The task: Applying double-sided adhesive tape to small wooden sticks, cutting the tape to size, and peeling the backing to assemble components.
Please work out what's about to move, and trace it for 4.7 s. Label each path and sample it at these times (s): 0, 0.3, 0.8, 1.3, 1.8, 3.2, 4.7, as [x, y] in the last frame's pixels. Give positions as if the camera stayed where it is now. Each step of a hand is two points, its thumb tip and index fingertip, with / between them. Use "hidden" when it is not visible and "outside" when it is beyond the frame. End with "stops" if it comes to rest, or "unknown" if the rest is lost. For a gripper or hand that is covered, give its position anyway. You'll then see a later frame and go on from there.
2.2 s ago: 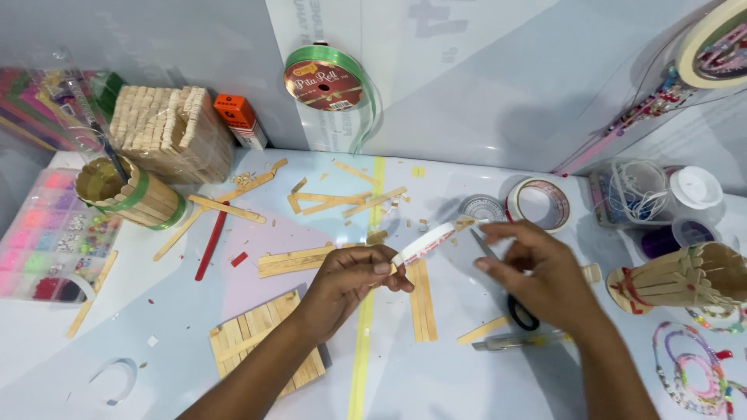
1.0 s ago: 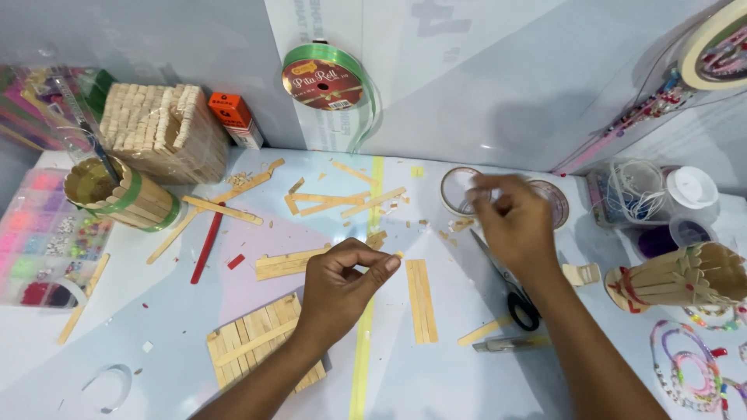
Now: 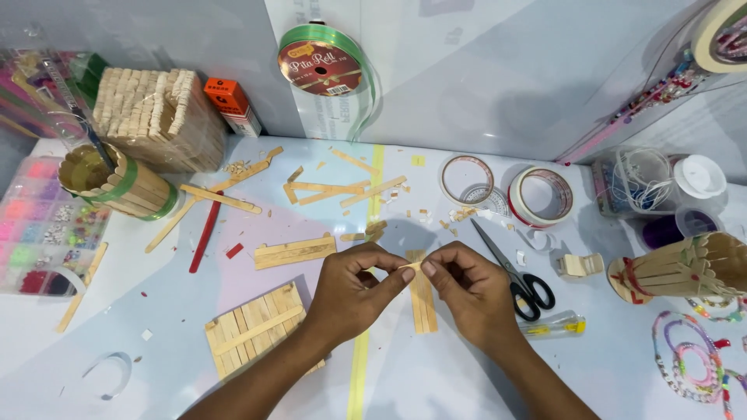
right hand: [428, 267]/[426, 274] [423, 276]/[422, 276] [450, 264]/[439, 278] [441, 270]/[436, 283] [427, 279]/[427, 294] [442, 269]/[429, 270] [423, 276]/[426, 287]

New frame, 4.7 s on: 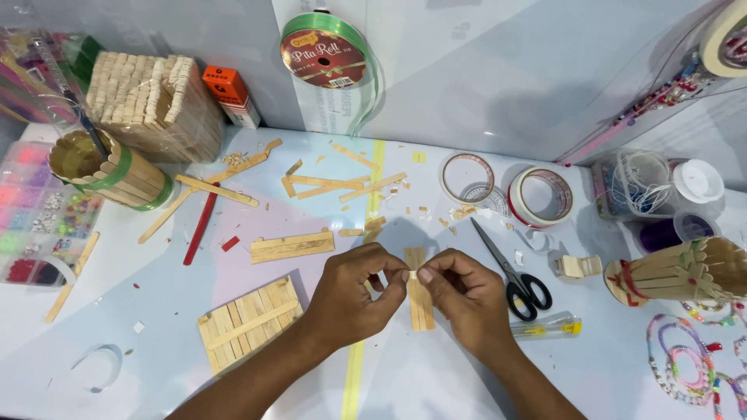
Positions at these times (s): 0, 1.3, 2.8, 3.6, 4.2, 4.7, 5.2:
small wooden stick piece with tape: [412, 274] [414, 273] [396, 237] [394, 235] [399, 243] [401, 244] [396, 238]
clear and yellow utility knife: [540, 327] [540, 327] [540, 327] [517, 312] [469, 262] [497, 240] [487, 239]
left hand: [403, 276]/[407, 283] [408, 275]/[407, 288] [387, 242]/[399, 246] [382, 242]/[391, 251] [390, 251]/[391, 268] [390, 253]/[388, 272] [384, 250]/[387, 265]
right hand: [423, 273]/[425, 284] [426, 271]/[423, 282] [468, 274]/[464, 258] [503, 322]/[496, 320] [424, 253]/[417, 249] [449, 224]/[440, 219] [433, 231]/[438, 222]

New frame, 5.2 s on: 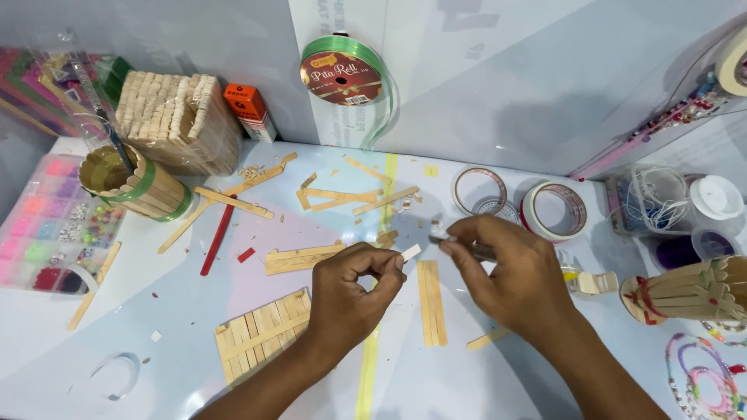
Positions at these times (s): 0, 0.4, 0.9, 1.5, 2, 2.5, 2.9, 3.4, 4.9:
small wooden stick piece with tape: [410, 253] [409, 251] [402, 239] [416, 259] [420, 267] [405, 252] [417, 266] [409, 258] [411, 265]
clear and yellow utility knife: [502, 257] [489, 261] [460, 283] [475, 262] [475, 274] [472, 310] [477, 292] [474, 298] [435, 286]
left hand: [398, 264]/[400, 279] [398, 257]/[406, 271] [392, 247]/[402, 247] [415, 268]/[417, 275] [421, 277]/[429, 267] [403, 261]/[410, 254] [415, 273]/[417, 271] [406, 268]/[409, 261] [414, 273]/[417, 267]
right hand: [448, 247]/[452, 238] [437, 250]/[446, 246] [432, 273]/[420, 259] [426, 255]/[428, 265] [425, 270]/[428, 279] [449, 269]/[429, 273] [449, 281]/[442, 277] [438, 285]/[437, 270] [420, 283]/[424, 263]

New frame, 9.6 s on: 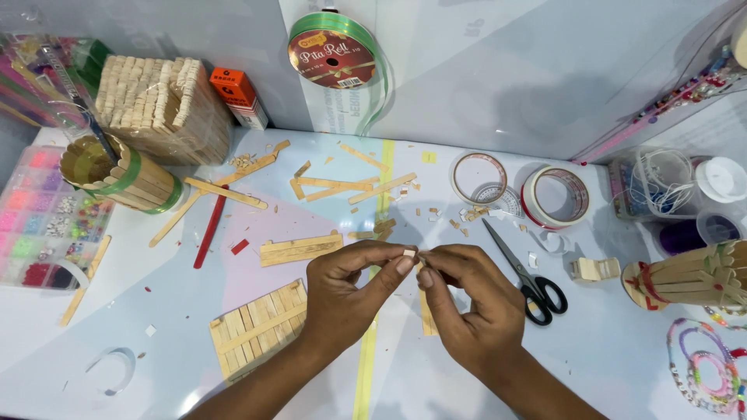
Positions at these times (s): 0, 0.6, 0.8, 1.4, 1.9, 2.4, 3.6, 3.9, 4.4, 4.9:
clear and yellow utility knife: [432, 274] [460, 285] [462, 287] [466, 283] [475, 275] [474, 278] [442, 283] [437, 294] [441, 313] [441, 314]
left hand: [411, 264]/[412, 254] [411, 262]/[413, 253] [414, 267]/[417, 256] [412, 267]/[417, 261] [417, 272]/[418, 274] [415, 271]/[417, 269] [416, 268]/[417, 262] [419, 268]/[420, 267] [411, 267]/[413, 257] [410, 266]/[413, 258]
right hand: [426, 274]/[426, 257] [432, 269]/[427, 259] [427, 268]/[424, 249] [434, 266]/[434, 254] [448, 255]/[448, 249] [442, 257]/[442, 252] [431, 272]/[432, 257] [429, 279]/[429, 264] stops

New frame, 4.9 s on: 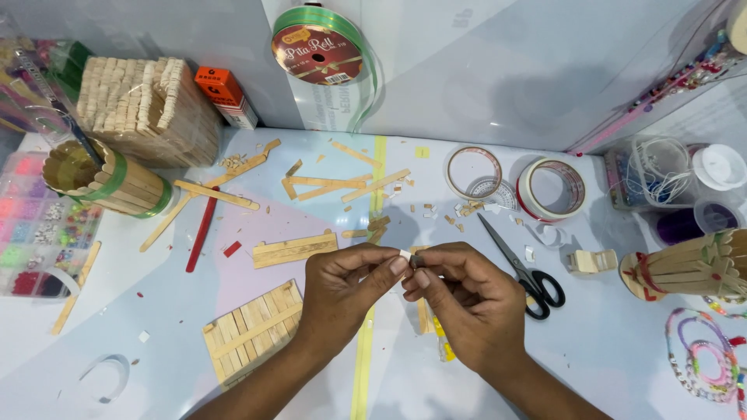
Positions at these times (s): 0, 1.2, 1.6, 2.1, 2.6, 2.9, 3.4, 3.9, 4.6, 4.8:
clear and yellow utility knife: [434, 313] [426, 287] [419, 276] [419, 275] [421, 273] [421, 273] [446, 295] [447, 295] [497, 244] [497, 298]
left hand: [403, 265]/[406, 256] [403, 263]/[405, 256] [405, 264]/[408, 258] [404, 262]/[406, 255] [408, 263]/[413, 263] [407, 264]/[410, 263] [407, 262]/[410, 257] [406, 263]/[400, 234] [396, 254]/[393, 246] [402, 253]/[398, 243]
right hand: [419, 279]/[418, 263] [418, 280]/[420, 258] [411, 275]/[416, 261] [417, 279]/[422, 257] [417, 278]/[422, 256] [414, 275]/[419, 259] [419, 269]/[419, 260] [432, 270]/[417, 260] [488, 238]/[495, 224] [483, 256]/[490, 226]

